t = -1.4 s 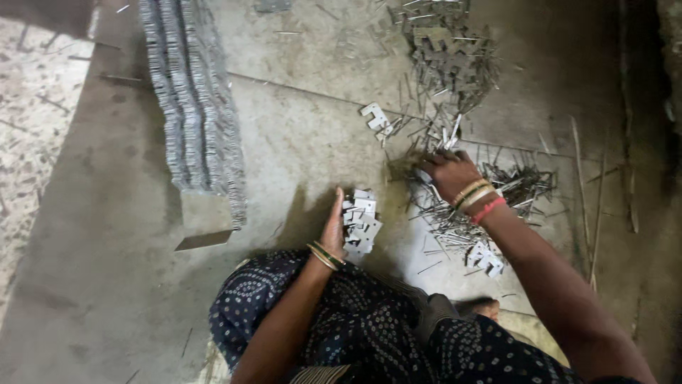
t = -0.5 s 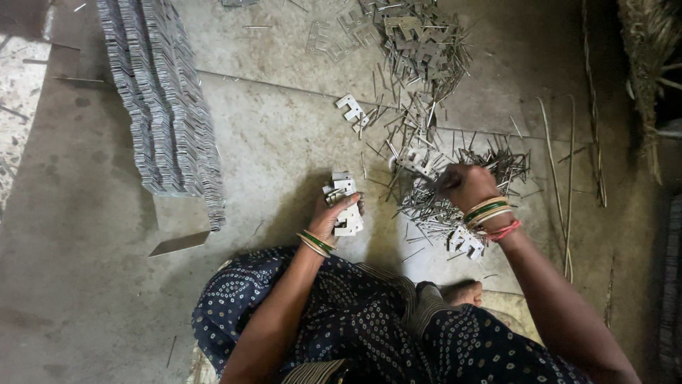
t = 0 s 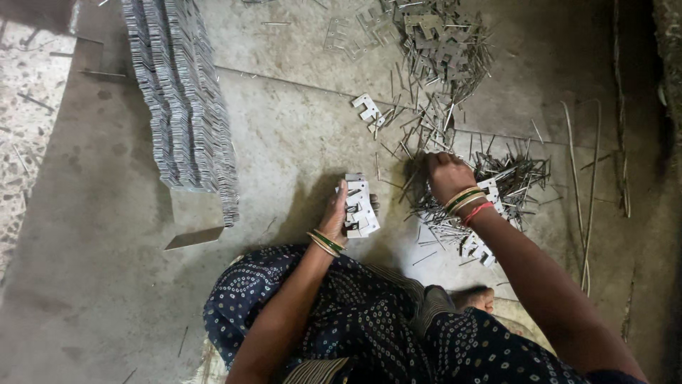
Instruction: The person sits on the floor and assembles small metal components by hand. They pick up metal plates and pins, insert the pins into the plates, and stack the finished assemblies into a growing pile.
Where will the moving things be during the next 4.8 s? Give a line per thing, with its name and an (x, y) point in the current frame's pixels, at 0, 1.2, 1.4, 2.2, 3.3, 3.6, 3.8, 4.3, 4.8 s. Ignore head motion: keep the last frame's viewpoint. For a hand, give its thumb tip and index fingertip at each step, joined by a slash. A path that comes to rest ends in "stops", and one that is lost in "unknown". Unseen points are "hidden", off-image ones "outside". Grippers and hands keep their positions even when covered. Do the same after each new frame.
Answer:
stack of E-shaped metal plates: (359, 207) (356, 203) (353, 204) (352, 196) (342, 198) (350, 191) stops
shiny E-shaped metal plate: (367, 108) (367, 108) (367, 108) (367, 108) (367, 108) (422, 153) (402, 165) hidden hidden
left hand: (344, 180)/(364, 183) (341, 174)/(364, 185) (337, 177)/(362, 193) (353, 181)/(355, 177) (351, 185)/(350, 184) (358, 184)/(354, 178) (359, 185)/(353, 176) (325, 170)/(351, 173) (325, 171)/(352, 178)
right hand: (433, 172)/(432, 158) (437, 139)/(428, 115) (442, 123)/(421, 109) (449, 119)/(448, 109) (418, 76)/(403, 62) (449, 156)/(435, 146) (407, 179)/(405, 168) (426, 156)/(422, 136) (420, 127)/(417, 122)

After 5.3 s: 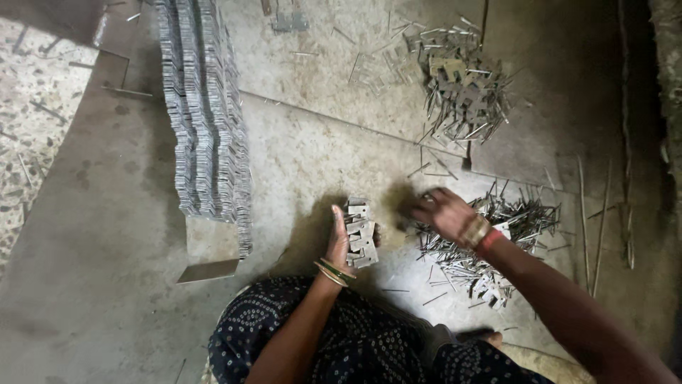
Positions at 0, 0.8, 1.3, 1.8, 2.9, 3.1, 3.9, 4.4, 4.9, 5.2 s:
long bent wire hook: (584, 224) (584, 224) (584, 224) (584, 217) (503, 132) (469, 185) (587, 195) stops
grey E-shaped metal plate: (418, 208) (411, 223) hidden hidden hidden hidden hidden hidden hidden hidden
heap of metal plates and pins: (464, 89) (464, 89) (464, 89) (464, 89) (464, 89) (431, 113) (387, 140) stops
left hand: (332, 208)/(364, 217) (373, 223)/(370, 213) (371, 225)/(369, 220) (363, 228)/(363, 224) (366, 224)/(370, 224) (373, 224)/(375, 222) (365, 222)/(365, 222) (362, 217)/(360, 213) (362, 217)/(361, 214) (341, 204)/(365, 212)
right hand: (430, 214)/(409, 211) (425, 236)/(421, 224) (503, 244)/(500, 231) (569, 232)/(587, 225) (492, 171)/(504, 143) (473, 219)/(483, 188) (455, 142)/(447, 123) (424, 172)/(422, 151) (443, 203)/(435, 194) (416, 198)/(410, 187)

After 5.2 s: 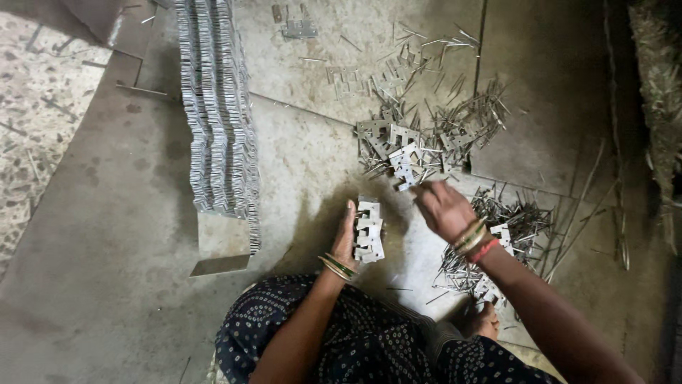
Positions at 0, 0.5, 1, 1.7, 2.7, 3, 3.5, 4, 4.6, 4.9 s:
left hand: (349, 203)/(371, 211) (341, 206)/(368, 208) (357, 209)/(366, 210) (350, 205)/(369, 213) (358, 213)/(367, 211) (371, 220)/(373, 216) (373, 223)/(373, 214) (370, 215)/(373, 213) (373, 221)/(375, 213) (373, 225)/(376, 217)
right hand: (422, 197)/(416, 186) (407, 174)/(413, 165) (420, 194)/(420, 188) (434, 172)/(424, 167) (411, 196)/(409, 179) (463, 139)/(446, 113) (449, 190)/(441, 163) (463, 172)/(456, 164) (446, 196)/(463, 187) (460, 201)/(471, 194)

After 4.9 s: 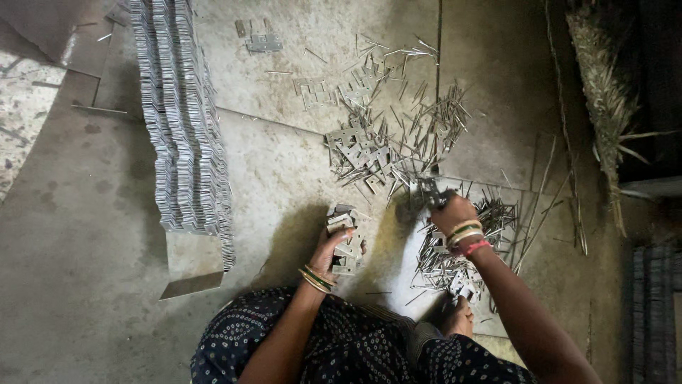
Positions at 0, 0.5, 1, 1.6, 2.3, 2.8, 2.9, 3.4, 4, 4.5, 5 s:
left hand: (349, 233)/(350, 225) (348, 232)/(353, 225) (343, 227)/(351, 223) (352, 234)/(356, 226) (343, 231)/(351, 227) (339, 232)/(347, 227) (341, 234)/(348, 228) (340, 231)/(349, 229) (338, 236)/(345, 232) (339, 228)/(344, 225) (335, 238)/(347, 240)
right hand: (429, 204)/(439, 197) (428, 192)/(440, 190) (396, 216)/(406, 199) (432, 204)/(427, 200) (447, 144)/(450, 126) (459, 143)/(463, 139) (457, 139)/(460, 132) (452, 150)/(463, 128) (510, 126)/(516, 131) (465, 91)/(459, 86) (444, 208)/(433, 200)

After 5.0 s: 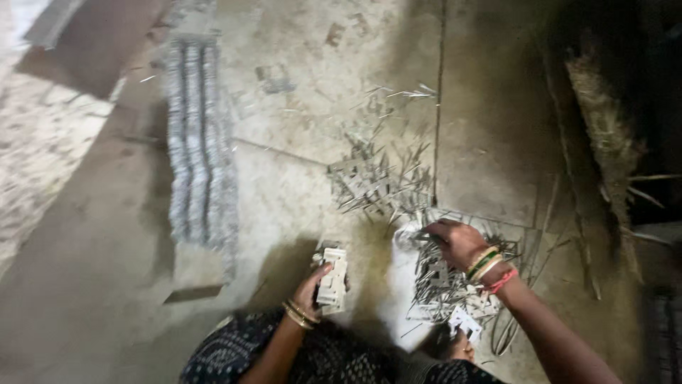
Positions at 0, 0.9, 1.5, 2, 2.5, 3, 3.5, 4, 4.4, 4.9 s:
stack of E-shaped metal plates: (331, 277) (318, 279) (317, 275) (319, 270) (315, 272) (316, 276) (318, 273) stops
left hand: (329, 265)/(341, 267) (318, 261)/(331, 264) (321, 263)/(326, 258) (318, 255)/(331, 250) (310, 257)/(323, 252) (309, 260)/(330, 257) (311, 257)/(328, 255) (320, 260)/(323, 246) (307, 255)/(326, 249) (308, 255)/(325, 250)
right hand: (434, 240)/(424, 232) (413, 179)/(394, 144) (387, 222)/(392, 206) (377, 249)/(380, 233) (392, 322)/(384, 313) (392, 266)/(393, 250) (381, 197)/(379, 170) (373, 245)/(378, 240) (358, 177)/(368, 157) (381, 218)/(379, 196)

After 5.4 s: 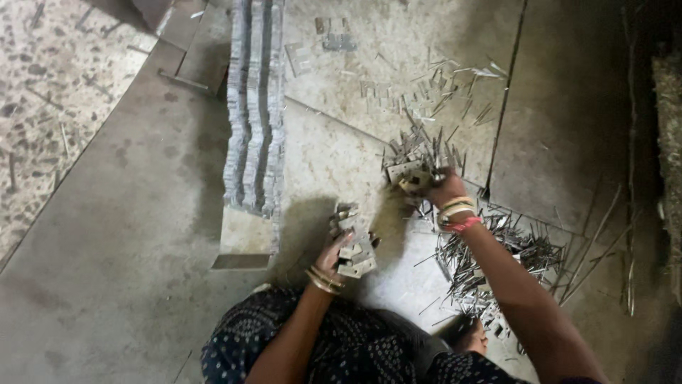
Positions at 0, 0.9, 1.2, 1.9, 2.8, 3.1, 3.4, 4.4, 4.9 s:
stack of E-shaped metal plates: (354, 241) (359, 243) (361, 247) (341, 253) (340, 255) (348, 262) (351, 258) (355, 258) (354, 251)
yellowish E-shaped metal plate: hidden hidden hidden (410, 194) (410, 194) (410, 194) (410, 194) (376, 248) (395, 244)
left hand: (354, 228)/(364, 223) (352, 238)/(359, 223) (354, 237)/(360, 219) (325, 243)/(352, 231) (327, 239)/(349, 225) (331, 250)/(365, 243) (338, 245)/(365, 241) (348, 244)/(366, 242) (346, 238)/(364, 234)
right hand: (410, 184)/(434, 165) (422, 195)/(417, 184) (408, 229)/(407, 210) (447, 226)/(438, 205) (381, 278)/(364, 271) (389, 258)/(378, 248) (419, 208)/(419, 197) (429, 184)/(430, 158) (432, 220)/(432, 189)

